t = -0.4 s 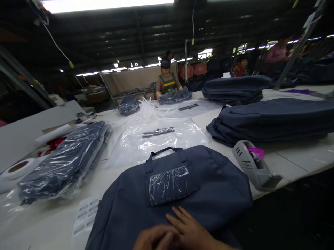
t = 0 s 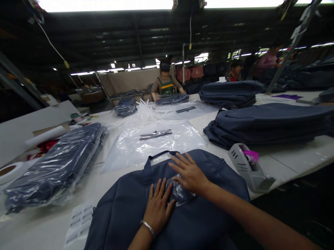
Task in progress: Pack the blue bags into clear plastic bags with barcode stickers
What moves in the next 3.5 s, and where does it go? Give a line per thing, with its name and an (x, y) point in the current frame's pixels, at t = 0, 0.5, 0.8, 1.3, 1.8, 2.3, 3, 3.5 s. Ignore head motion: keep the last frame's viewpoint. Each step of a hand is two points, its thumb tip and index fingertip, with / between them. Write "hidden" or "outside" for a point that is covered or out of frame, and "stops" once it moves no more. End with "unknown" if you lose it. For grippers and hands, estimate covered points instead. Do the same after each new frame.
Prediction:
navy blue duffel bag: (167, 205) (169, 199) (171, 195) (174, 196) (182, 188) (184, 182) (176, 180) (176, 180)
left hand: (172, 200)/(173, 184) (170, 201)/(173, 185) (171, 200)/(173, 184) (163, 193)/(168, 180) (156, 154)/(156, 153) (158, 150)/(157, 153) (159, 145)/(159, 142) (133, 159)/(137, 157)
right hand: (175, 178)/(171, 166) (174, 155)/(179, 148) (169, 153)/(167, 149) (173, 187)/(179, 185) (154, 179)/(158, 183) (153, 177)/(156, 182) (170, 142)/(168, 140) (191, 145)/(186, 144)

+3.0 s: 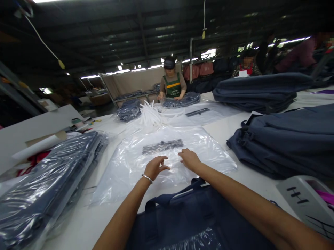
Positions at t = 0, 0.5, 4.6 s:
navy blue duffel bag: (196, 226) (196, 226) outside
clear plastic bag: (164, 158) (164, 159) (170, 204)
left hand: (168, 165)/(167, 160) (132, 185)/(138, 181) unknown
right hand: (182, 160)/(179, 156) (212, 166)/(204, 163) (272, 194)/(258, 190)

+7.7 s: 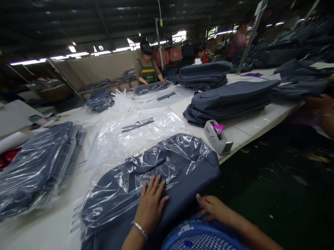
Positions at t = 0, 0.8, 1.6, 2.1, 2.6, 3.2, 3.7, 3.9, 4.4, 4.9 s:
navy blue duffel bag: (154, 189) (151, 191) (140, 163) (133, 151) (129, 145) (135, 147) (135, 153) (134, 147) (131, 149) (132, 151)
clear plastic bag: (146, 170) (143, 172) (129, 155) (120, 140) (119, 132) (125, 139) (126, 141) (122, 138) (120, 138) (120, 141)
left hand: (165, 196)/(165, 180) (165, 194)/(163, 182) (134, 175)/(136, 158) (125, 154)/(125, 144) (118, 149)/(119, 143) (123, 154)/(124, 144) (126, 157)/(126, 145) (127, 152)/(127, 142) (127, 152)/(128, 141) (127, 155)/(128, 142)
right hand: (195, 193)/(195, 207) (185, 196)/(178, 191) (163, 174)/(159, 166) (170, 142)/(170, 141) unknown

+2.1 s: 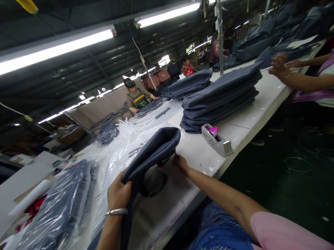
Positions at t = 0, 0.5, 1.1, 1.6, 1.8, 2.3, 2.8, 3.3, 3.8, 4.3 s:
navy blue duffel bag: (138, 174) (133, 169) (139, 170) (140, 175) (138, 170) (135, 172) (136, 174) stops
clear plastic bag: (125, 167) (122, 159) (130, 164) (130, 166) (126, 164) (125, 164) (125, 168) stops

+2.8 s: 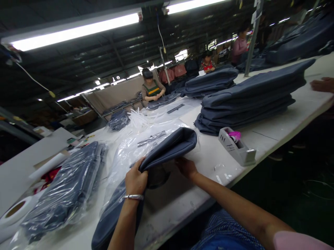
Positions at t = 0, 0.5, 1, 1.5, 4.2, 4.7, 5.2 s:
navy blue duffel bag: (149, 165) (147, 166) (147, 165) (147, 167) (154, 183) (158, 179) (156, 179)
clear plastic bag: (137, 156) (137, 157) (137, 157) (137, 159) (149, 175) (153, 172) (157, 171)
left hand: (145, 169)/(145, 157) (145, 169)/(146, 157) (145, 170)/(146, 157) (146, 170)/(147, 157) (164, 201)/(166, 180) (165, 201)/(166, 180) (164, 191)/(163, 173)
right hand: (177, 163)/(176, 159) (179, 160)/(176, 159) (172, 163)/(171, 161) (175, 164)/(172, 162) (187, 193)/(190, 195) (208, 144)/(204, 142) (227, 196)/(225, 190)

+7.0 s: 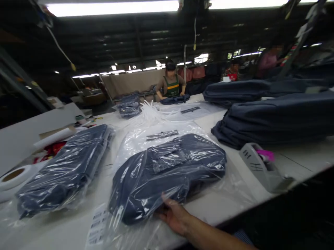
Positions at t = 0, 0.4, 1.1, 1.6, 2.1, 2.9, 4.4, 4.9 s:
navy blue duffel bag: (167, 174) (171, 179) (172, 174) (176, 173) (174, 174) (173, 170) (180, 173) (187, 179)
clear plastic bag: (167, 177) (167, 182) (169, 175) (175, 183) (180, 181) (172, 180) (180, 192) (181, 197)
right hand: (163, 197)/(161, 198) (191, 199)/(189, 202) (244, 189)/(237, 180) (270, 201)/(263, 193) (283, 165)/(279, 156) (218, 187)/(212, 188) (234, 187)/(221, 184) (223, 191)/(214, 181)

